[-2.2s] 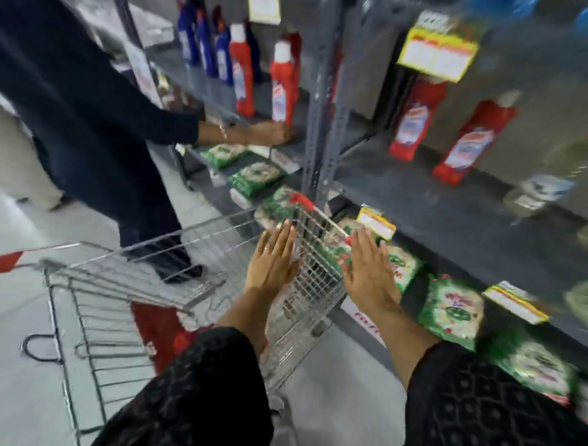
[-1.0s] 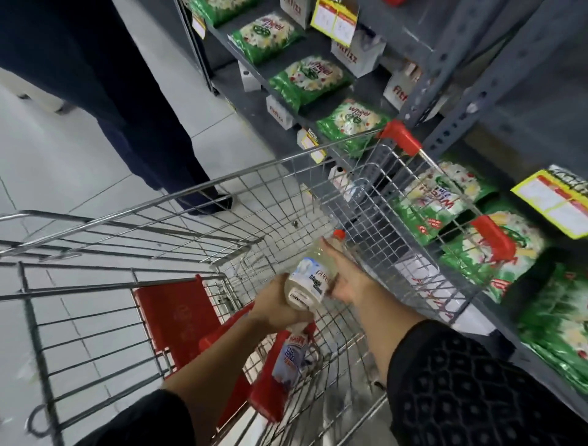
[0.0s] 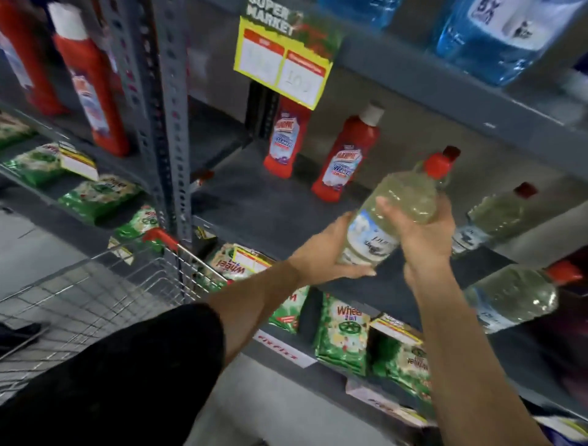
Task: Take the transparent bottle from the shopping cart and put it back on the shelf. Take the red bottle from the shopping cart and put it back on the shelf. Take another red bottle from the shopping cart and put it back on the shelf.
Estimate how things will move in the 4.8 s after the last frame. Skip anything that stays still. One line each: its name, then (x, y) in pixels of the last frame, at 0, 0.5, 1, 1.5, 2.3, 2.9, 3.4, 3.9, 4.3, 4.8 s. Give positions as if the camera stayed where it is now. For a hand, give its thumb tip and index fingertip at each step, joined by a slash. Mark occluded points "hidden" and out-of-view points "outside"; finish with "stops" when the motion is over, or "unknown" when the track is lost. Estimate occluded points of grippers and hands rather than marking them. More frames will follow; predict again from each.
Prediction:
transparent bottle with red cap: (393, 213) (429, 217) hidden hidden (419, 229) stops
red Harpic bottle with white cap: hidden hidden hidden outside (142, 283) (279, 142) (267, 154) stops
red Harpic bottle with white cap: outside outside outside outside outside outside outside outside outside (71, 400)
left hand: (373, 272)/(359, 212) (407, 260)/(399, 224) (184, 292)/(197, 288) outside (144, 341)/(122, 288) (280, 193)/(253, 151) (243, 211)/(223, 180) outside outside (76, 426)/(70, 404)
right hand: (377, 203)/(406, 189) (411, 210)/(449, 194) (253, 276)/(252, 263) outside (132, 281)/(139, 274) (269, 143)/(280, 132) (288, 172)/(306, 165) (127, 372)/(138, 365) outside/(127, 434) (73, 377)/(84, 372)

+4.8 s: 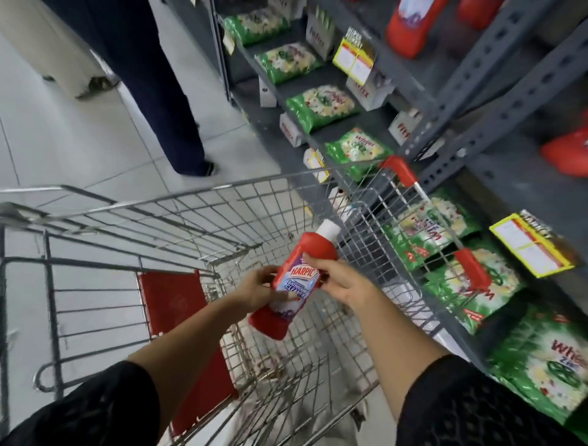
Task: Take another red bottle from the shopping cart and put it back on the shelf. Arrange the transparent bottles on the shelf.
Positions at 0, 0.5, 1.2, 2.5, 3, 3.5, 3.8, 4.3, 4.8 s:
red Harpic bottle with white cap: (296, 280) outside outside outside outside outside outside stops
left hand: (292, 302)/(284, 279) (505, 264)/(506, 214) outside outside/(545, 142) (587, 190)/(538, 145) (579, 197)/(536, 141) (562, 213)/(568, 192) outside outside
right hand: (300, 262)/(300, 260) outside outside outside outside outside outside outside outside

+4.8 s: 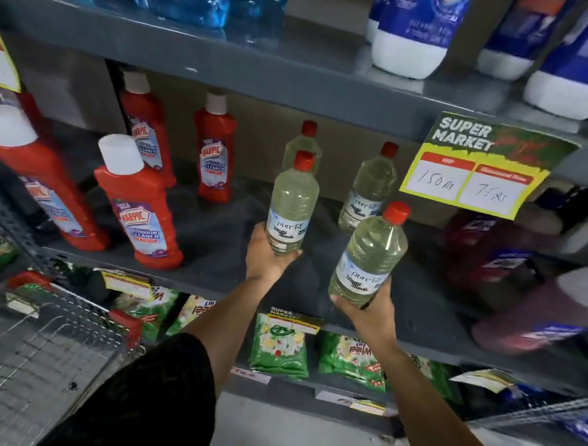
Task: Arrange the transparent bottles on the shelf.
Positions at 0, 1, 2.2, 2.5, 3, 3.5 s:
transparent bottle with red cap: (291, 206) (277, 227) stops
left hand: (302, 253)/(274, 228) (287, 278)/(255, 246) (285, 279)/(255, 248) (286, 278)/(255, 247) (287, 292)/(261, 247) (288, 289)/(254, 242)
right hand: (334, 298)/(369, 269) (333, 293)/(370, 269) (333, 305)/(366, 275) (335, 305)/(367, 275) (488, 338)/(559, 359) (482, 333)/(534, 335)

